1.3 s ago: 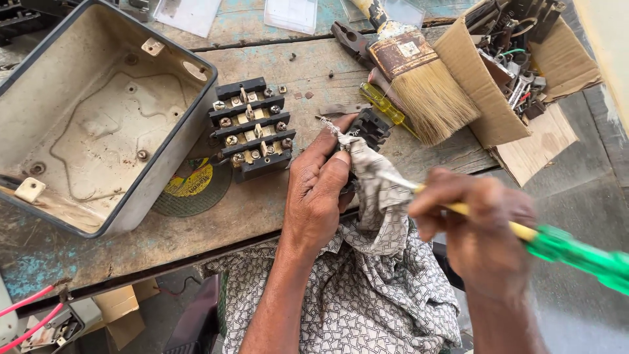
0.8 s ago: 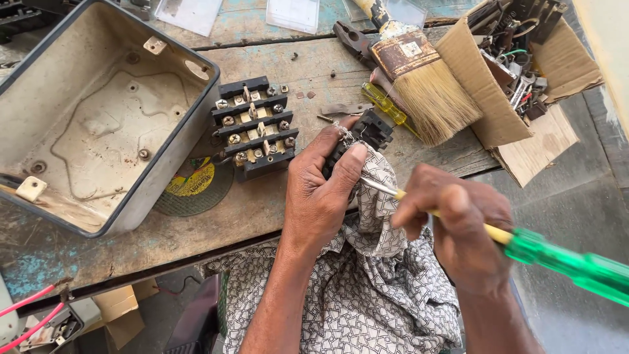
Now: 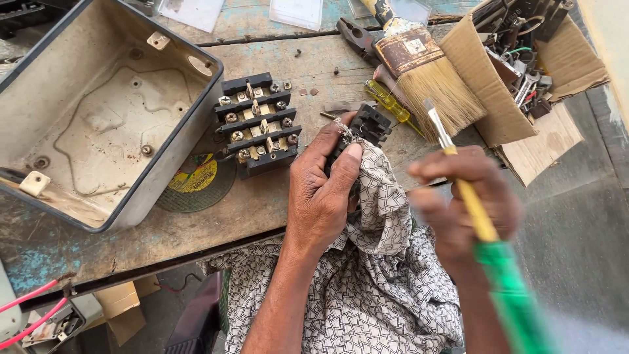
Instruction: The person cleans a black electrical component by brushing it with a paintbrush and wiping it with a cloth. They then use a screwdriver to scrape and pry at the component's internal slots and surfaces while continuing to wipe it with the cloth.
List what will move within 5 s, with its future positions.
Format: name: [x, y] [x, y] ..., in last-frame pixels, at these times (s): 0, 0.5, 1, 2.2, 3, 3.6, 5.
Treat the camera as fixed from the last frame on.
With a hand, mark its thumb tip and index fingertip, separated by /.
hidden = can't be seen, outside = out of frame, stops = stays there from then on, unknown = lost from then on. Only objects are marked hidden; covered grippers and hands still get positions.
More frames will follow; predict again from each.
black-and-white patterned cloth: [381, 221] [376, 227] [382, 223] [367, 226] [383, 226] [378, 224] [368, 224]
green-handled screwdriver with yellow shaft: [485, 231] [426, 232] [523, 248] [445, 254] [498, 219] [498, 208] [474, 219]
left hand: [357, 150]/[357, 119] [354, 157]/[361, 113] [357, 154]/[363, 116] [337, 145]/[360, 117] [368, 150]/[367, 105] [350, 148]/[362, 111] [341, 148]/[362, 124]
right hand: [428, 196]/[430, 180] [386, 167]/[389, 161] [472, 202]/[435, 190] [415, 215]/[378, 211] [416, 165]/[400, 201] [426, 156]/[404, 194] [439, 180]/[414, 210]

